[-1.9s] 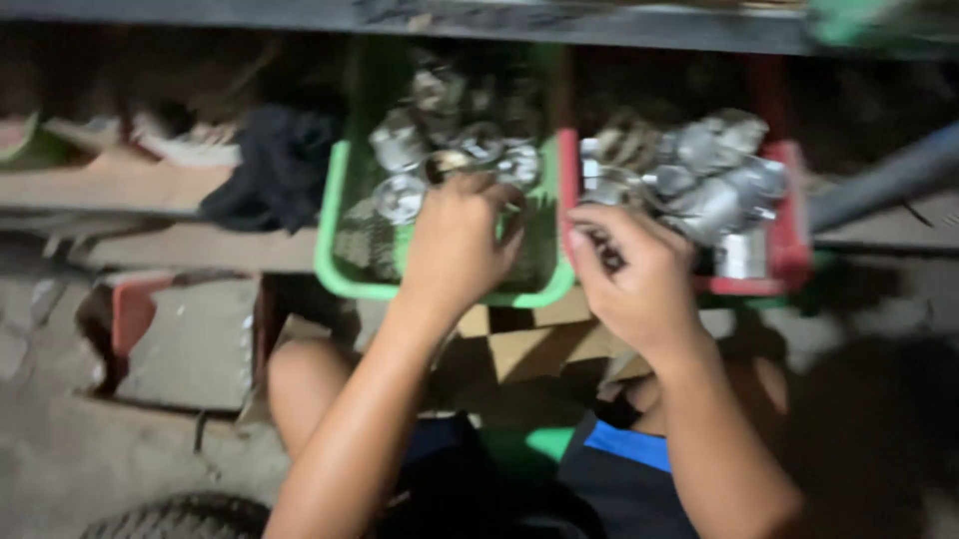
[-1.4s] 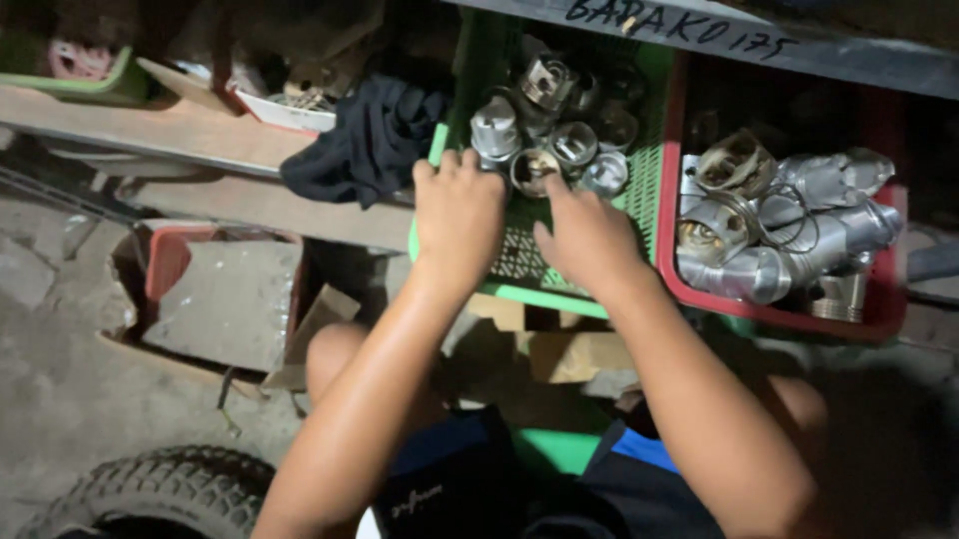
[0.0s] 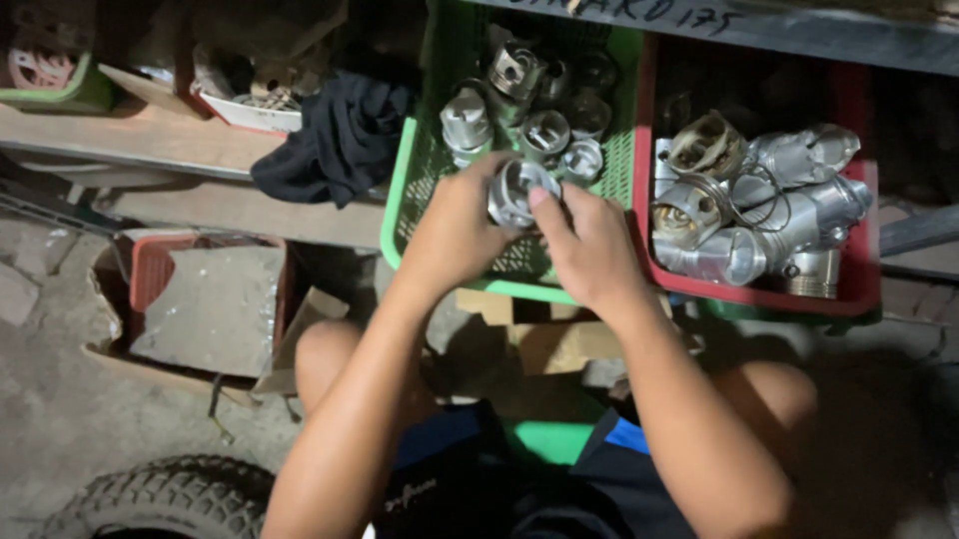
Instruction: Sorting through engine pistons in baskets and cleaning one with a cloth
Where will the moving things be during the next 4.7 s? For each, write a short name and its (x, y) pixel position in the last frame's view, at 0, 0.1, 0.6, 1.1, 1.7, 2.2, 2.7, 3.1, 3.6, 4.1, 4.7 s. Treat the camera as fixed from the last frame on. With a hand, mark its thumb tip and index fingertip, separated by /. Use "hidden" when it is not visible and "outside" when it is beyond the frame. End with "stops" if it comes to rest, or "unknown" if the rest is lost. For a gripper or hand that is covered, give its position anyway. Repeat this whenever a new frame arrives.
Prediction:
silver piston: (521, 192) (526, 190) (732, 206) (874, 207) (874, 176) hidden hidden hidden hidden hidden hidden
brown-stained piston: hidden hidden (651, 218) (805, 227) (799, 195) hidden hidden hidden hidden hidden hidden
left hand: (520, 236)/(519, 156) (529, 229)/(527, 158) (662, 267)/(666, 173) (789, 275)/(790, 173) (734, 273)/(748, 184) (730, 261)/(714, 164) (712, 285)/(669, 254) (734, 243)/(686, 207) (732, 206)/(688, 185) (702, 240)/(680, 216) (461, 180)/(456, 151)
right hand: (532, 194)/(543, 227) (539, 192)/(547, 212) (674, 228)/(729, 191) (833, 224)/(887, 207) (822, 249)/(910, 199) (743, 253)/(809, 182) (745, 282)/(742, 286) (756, 269)/(765, 243) (732, 249)/(764, 233) (749, 256)/(785, 241) (540, 208)/(551, 172)

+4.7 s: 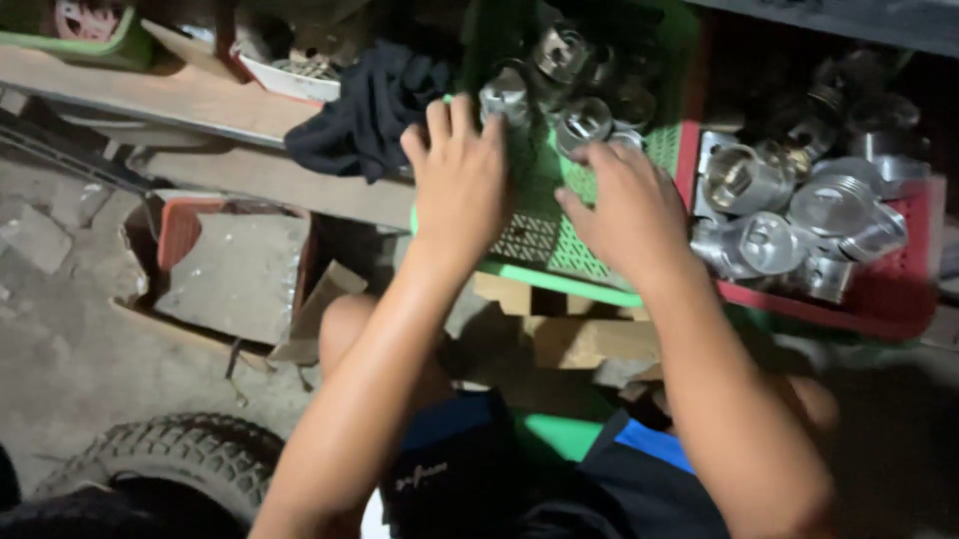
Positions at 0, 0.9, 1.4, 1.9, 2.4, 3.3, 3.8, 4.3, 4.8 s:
green plastic basket: (557, 157) (557, 157) (557, 157) (557, 157) (557, 157) (579, 133) (534, 161) (540, 177) (555, 188)
tarnished piston: (584, 126) (573, 127) (590, 189) (699, 197) (915, 268) (902, 273) stops
silver piston: (505, 96) (513, 84) (524, 93) (598, 130) (938, 238) (856, 238) stops
silver piston: (559, 52) (559, 52) (559, 52) (559, 52) (559, 52) (559, 52) (559, 52) (559, 52) (544, 109)
small silver piston: (625, 145) (625, 145) (625, 145) (625, 145) (625, 145) (625, 145) (625, 145) (625, 145) (613, 170)
left hand: (489, 159)/(487, 129) (532, 120)/(520, 120) (529, 130)/(519, 132) (589, 165)/(591, 149) (925, 244)/(922, 232) (656, 311)/(647, 239) (532, 308)/(539, 301) (571, 361)/(540, 309) (528, 174)/(537, 101)
right hand: (568, 194)/(582, 158) (573, 181)/(565, 166) (593, 210)/(584, 202) (706, 232)/(711, 233) (922, 321)/(919, 288) (699, 287)/(702, 280) (589, 326)/(584, 311) (580, 330)/(591, 292) (582, 231)/(583, 192)

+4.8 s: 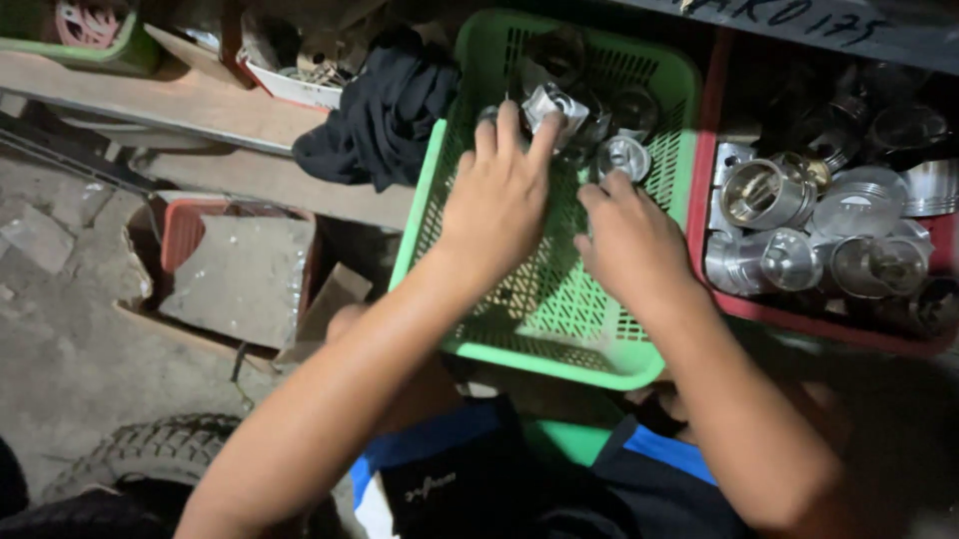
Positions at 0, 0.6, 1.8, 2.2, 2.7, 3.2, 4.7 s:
silver piston: (551, 114) (570, 124) hidden (824, 145) stops
small silver piston: (621, 184) (605, 212) outside (918, 273) hidden hidden hidden
pair of silver pistons: hidden hidden (601, 140) (601, 140) (601, 140) (601, 140) (576, 155)
left hand: (533, 182)/(545, 106) (564, 169)/(554, 99) (928, 184)/(859, 159) (811, 220)/(815, 180) (587, 395)/(538, 339) (505, 379)/(517, 340) (501, 170)/(508, 173)
right hand: (588, 241)/(590, 200) (610, 227)/(599, 194) (944, 257)/(950, 256) (890, 237)/(896, 245) (613, 297)/(617, 283) (565, 298)/(564, 287) (583, 200)/(584, 184)

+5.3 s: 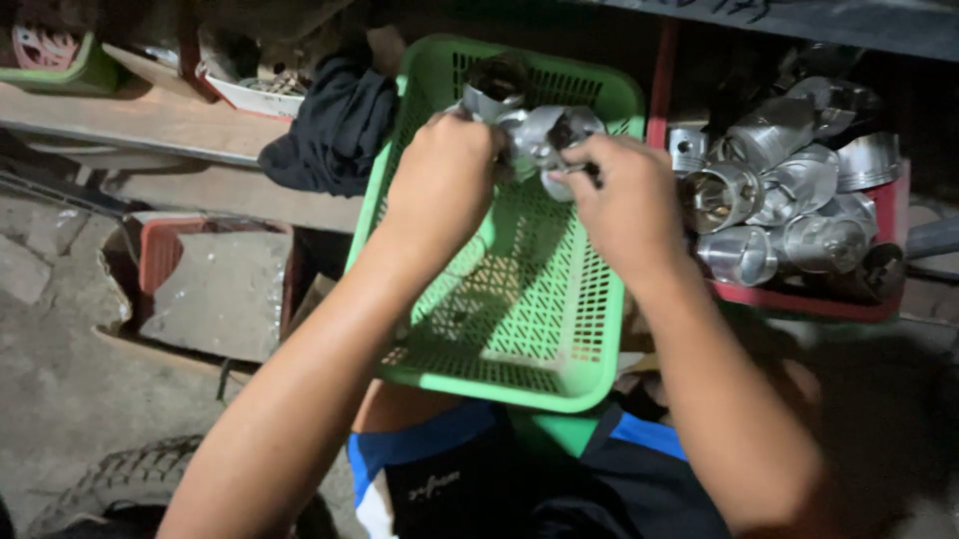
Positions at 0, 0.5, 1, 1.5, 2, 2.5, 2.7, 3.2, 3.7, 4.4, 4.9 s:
pair of small silver pistons: (477, 132) (719, 79) (746, 118) (716, 110) stops
pair of silver pistons: (554, 145) (804, 113) (826, 150) (842, 144) (820, 143) stops
bunch of pistons with a large stained one: (501, 90) (501, 90) (501, 90) (501, 90) (501, 90) (501, 90) (498, 106) (496, 109) (503, 114) (510, 138) (498, 151)
left hand: (484, 154)/(494, 154) (706, 115)/(718, 75) (732, 176)/(748, 126) (715, 237)/(746, 133) (574, 180)/(571, 144) (471, 150)/(478, 147) (465, 140)/(474, 136) (462, 156)/(466, 150) (441, 150)/(449, 157) (486, 194)/(464, 104) (482, 227)/(453, 122)
right hand: (564, 178)/(566, 158) (842, 103)/(861, 70) (859, 190)/(861, 150) (815, 228)/(805, 206) (617, 206)/(612, 187) (521, 188)/(518, 162) (522, 183)/(511, 139) (528, 174)/(500, 96) (525, 187)/(507, 104) (515, 207)/(513, 115) (506, 230)/(488, 147)

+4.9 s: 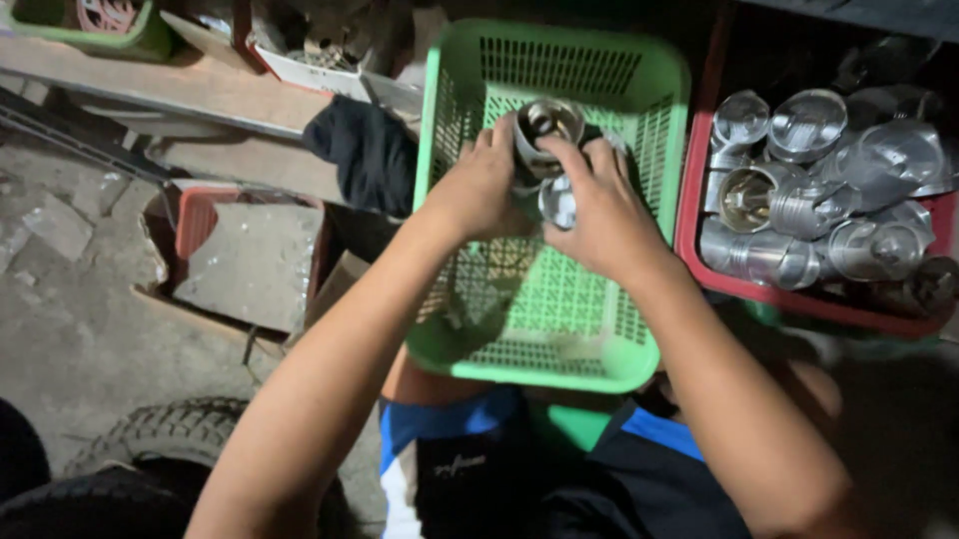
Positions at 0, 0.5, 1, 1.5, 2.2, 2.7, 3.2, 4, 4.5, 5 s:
bunch of pistons with a large stained one: (551, 150) (552, 142) (549, 135) (559, 125) (771, 151) (887, 145) (903, 138) (867, 143) (855, 132) (855, 132)
left hand: (526, 224)/(508, 118) (522, 212)/(510, 106) (516, 187)/(507, 102) (520, 160)/(520, 85) (716, 222)/(770, 81) (833, 201)/(872, 87) (849, 250)/(882, 125) (836, 242)/(853, 135) (809, 243)/(815, 140) (832, 260)/(827, 145)
right hand: (551, 229)/(545, 146) (558, 214)/(553, 132) (559, 206)/(558, 128) (565, 190)/(573, 108) (742, 249)/(826, 137) (866, 210)/outside outside (866, 184)/outside (882, 219)/outside (901, 228)/outside

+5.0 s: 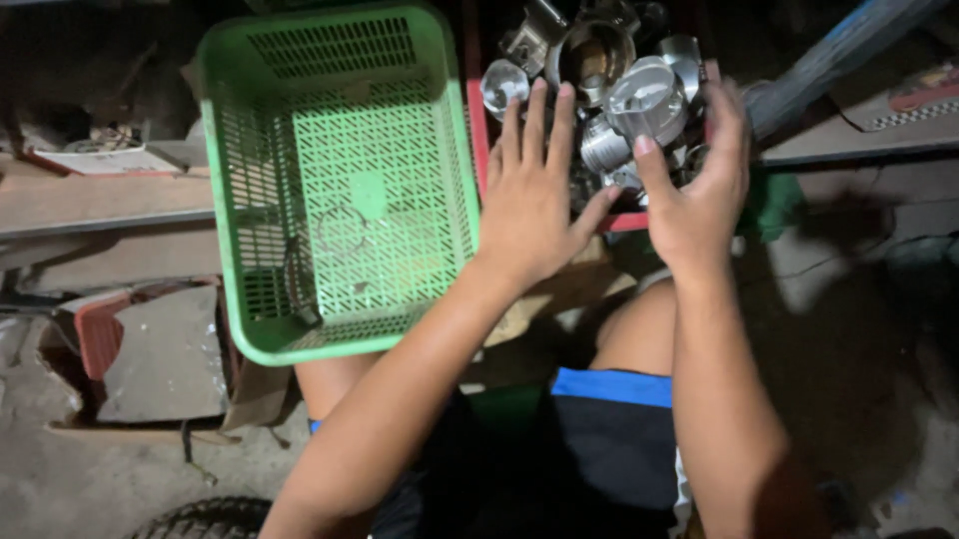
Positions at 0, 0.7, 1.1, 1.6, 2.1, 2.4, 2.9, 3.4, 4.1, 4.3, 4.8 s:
green plastic basket: (339, 183) (339, 183) (339, 183) (339, 183) (346, 189) (351, 194) (330, 147) (302, 182) (299, 277) hidden hidden
black cloth: hidden hidden hidden hidden hidden hidden hidden hidden (222, 484) (222, 484) (238, 456)
left hand: (616, 188)/(557, 92) (605, 178)/(559, 89) (593, 157)/(547, 71) (573, 210)/(548, 128) (408, 345)/(392, 307) (378, 368)/(350, 343) (362, 301)/(351, 277) (288, 328)/(278, 320) (160, 516)/(162, 505) (195, 531)/(198, 527) (267, 503)/(258, 494)
right hand: (642, 144)/(710, 84) (643, 144)/(690, 97) (637, 139)/(686, 83) (621, 193)/(640, 173) (403, 336)/(388, 302) (403, 363)/(384, 325) (401, 285)/(383, 264) (326, 318)/(328, 307) (220, 444)/(220, 436) (257, 457)/(247, 454) (313, 453)/(304, 456)

